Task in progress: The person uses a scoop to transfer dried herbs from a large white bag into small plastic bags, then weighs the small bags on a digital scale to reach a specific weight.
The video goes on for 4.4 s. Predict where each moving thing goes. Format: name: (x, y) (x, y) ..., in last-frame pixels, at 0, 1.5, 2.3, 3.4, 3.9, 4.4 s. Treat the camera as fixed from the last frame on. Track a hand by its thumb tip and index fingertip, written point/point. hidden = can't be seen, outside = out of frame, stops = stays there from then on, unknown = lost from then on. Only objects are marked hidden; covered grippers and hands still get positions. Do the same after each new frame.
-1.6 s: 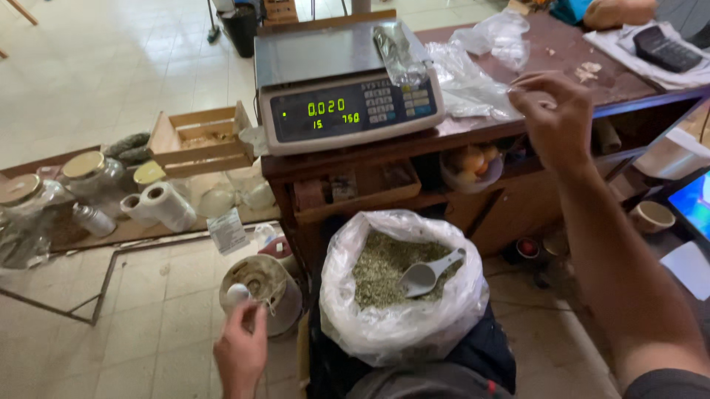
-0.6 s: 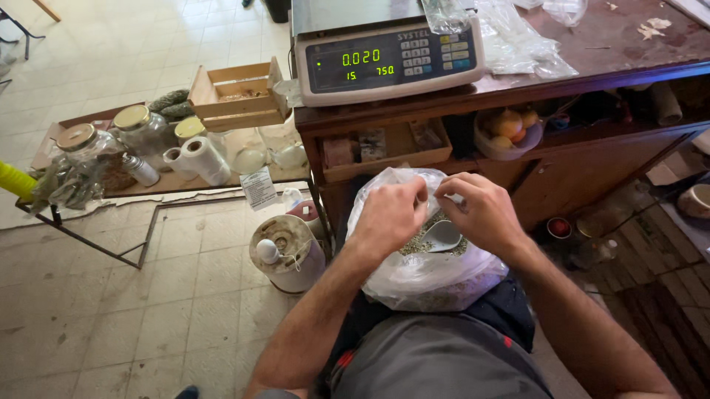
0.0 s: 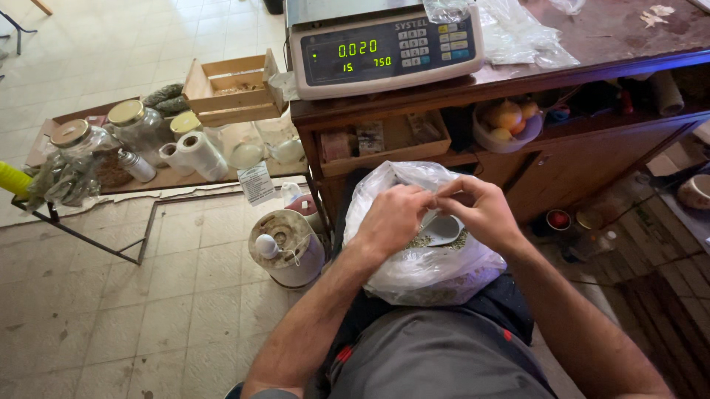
small clear plastic bag: (430, 208) (428, 212) (413, 209) (425, 214) (433, 215) (381, 135)
grey plastic scoop: (445, 228) (445, 228) (455, 257) (458, 254) (465, 248) (475, 235)
left hand: (426, 209)/(432, 209) (414, 232)/(436, 240) (408, 238)/(414, 248) (415, 222)/(425, 224) (427, 213)/(425, 210) (362, 111)/(361, 114)
right hand: (436, 203)/(436, 195) (446, 227)/(440, 214) (465, 260)/(470, 259) (469, 261)/(455, 248) (489, 253)/(480, 245) (500, 245)/(492, 236)

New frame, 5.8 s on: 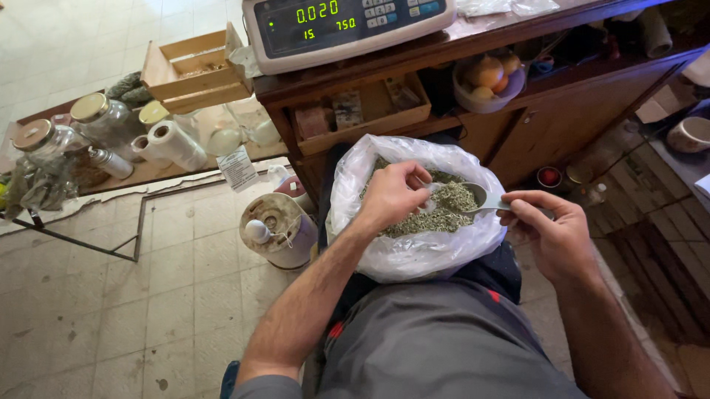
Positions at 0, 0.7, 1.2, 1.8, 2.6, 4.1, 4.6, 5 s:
small clear plastic bag: (428, 193) (413, 194) (393, 191) (379, 124) (398, 137) (435, 182) (435, 176) (391, 153)
left hand: (424, 193)/(431, 187) (409, 197)/(423, 196) (393, 180)/(390, 184) (363, 112)/(354, 105) (370, 125)/(380, 115) (430, 189)/(439, 180) stops

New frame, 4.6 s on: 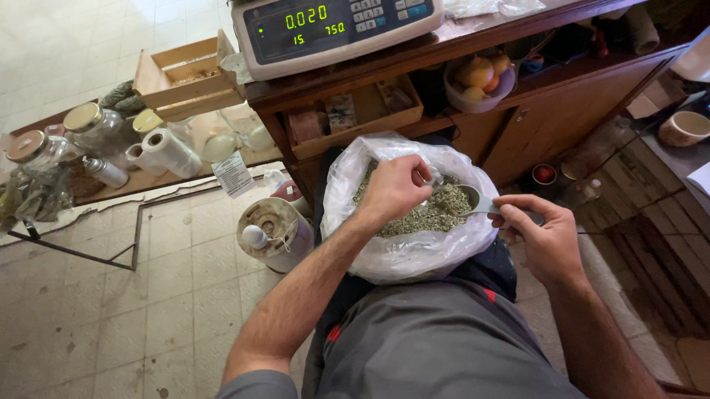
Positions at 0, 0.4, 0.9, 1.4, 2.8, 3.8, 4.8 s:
small clear plastic bag: (427, 177) (383, 156) (381, 152) (401, 192) (364, 181) (359, 160) (364, 168)
grey plastic scoop: (479, 202) (473, 199) (468, 183) (456, 155) (457, 140) (423, 190) (477, 168)
left hand: (425, 190)/(430, 182) (427, 189)/(433, 183) (427, 176)/(433, 172) (430, 164)/(431, 148) (355, 154)/(366, 146) (353, 128)/(358, 113) (373, 130)/(366, 116)
right hand: (504, 207)/(495, 201) (500, 198)/(491, 196) (494, 177)/(485, 174) (471, 123)/(460, 129) (472, 121)/(461, 128) (436, 192)/(431, 196) (514, 162)/(507, 160)

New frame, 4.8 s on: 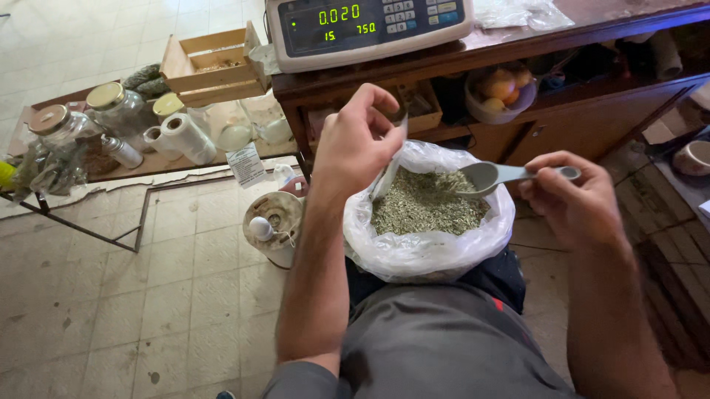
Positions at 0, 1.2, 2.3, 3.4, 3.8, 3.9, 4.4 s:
small clear plastic bag: (389, 164) (445, 185) (453, 172) (456, 183) (463, 184) (463, 185) hidden
grey plastic scoop: (497, 175) (538, 173) (555, 164) (576, 163) (571, 152) (571, 152) (549, 159)
left hand: (402, 127)/(397, 114) (448, 171)/(450, 155) (464, 160)/(469, 142) (460, 158)/(480, 172) (467, 159)/(477, 177) (465, 158)/(477, 175) (465, 158)/(482, 175)
right hand: (536, 172)/(528, 170) (593, 168)/(583, 168) (615, 166)/(603, 163) (641, 164)/(627, 161) (633, 150)/(622, 150) (631, 149)/(620, 148) (605, 147)/(598, 148)

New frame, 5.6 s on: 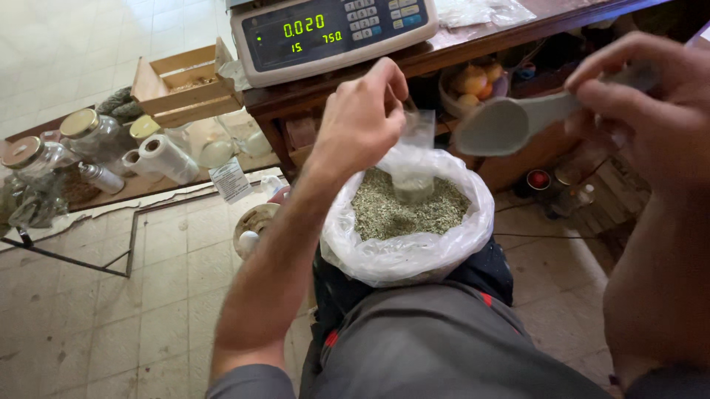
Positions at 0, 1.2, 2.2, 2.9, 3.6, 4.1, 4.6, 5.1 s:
small clear plastic bag: (413, 157) (376, 153) (377, 169) (383, 171) (366, 161) (369, 156) (369, 160) (376, 167)
grey plastic scoop: (524, 115) (452, 184) (436, 119) (437, 118) (412, 193) (434, 210) (457, 178) (451, 113)
left hand: (398, 119)/(409, 107) (361, 119)/(366, 104) (383, 127)/(387, 107) (385, 134)/(392, 114) (355, 115)/(359, 94) (350, 116)/(352, 96) (358, 115)/(359, 96) (374, 121)/(377, 101)
right hand: (564, 91)/(559, 87) (483, 168)/(479, 170) (467, 83)/(473, 96) (445, 96)/(457, 103) (435, 194)/(428, 193) (453, 198)/(442, 200) (497, 164)/(483, 162) (505, 93)/(486, 92)

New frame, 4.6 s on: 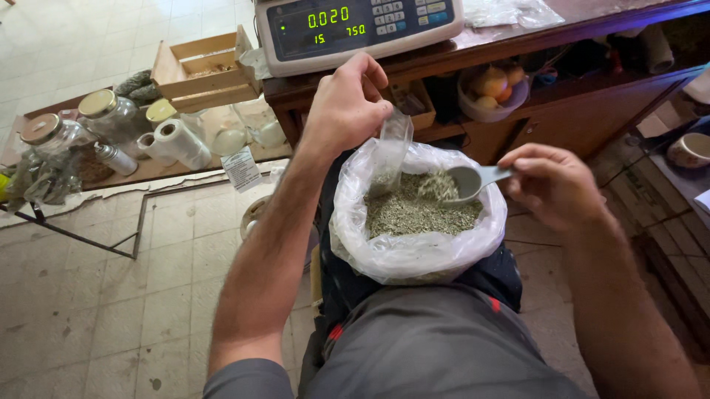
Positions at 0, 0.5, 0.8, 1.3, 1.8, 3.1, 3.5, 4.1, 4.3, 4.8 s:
small clear plastic bag: (389, 155) (396, 163) (394, 171) (400, 175) (398, 174) (401, 161) (397, 158) (398, 160) (400, 159) (404, 166)
grey plastic scoop: (475, 180) (478, 112) (460, 119) (456, 122) (456, 120) (458, 187) (439, 212) (461, 186) (480, 171) (483, 118)
left hand: (381, 109)/(384, 90) (397, 116)/(402, 96) (405, 119)/(409, 101) (414, 127)/(422, 108) (416, 129)/(423, 111) (388, 116)/(395, 98) (389, 119)/(396, 100) (391, 118)/(398, 101) (394, 119)/(401, 102) (406, 122)/(413, 103)
right hand: (518, 168)/(503, 165) (536, 94)/(516, 92) (503, 94)/(490, 97) (482, 89)/(470, 101) (486, 91)/(465, 97) (480, 186)/(472, 181) (466, 212)/(452, 213) (495, 173)/(486, 175) (523, 157)/(514, 162) (547, 93)/(533, 98)

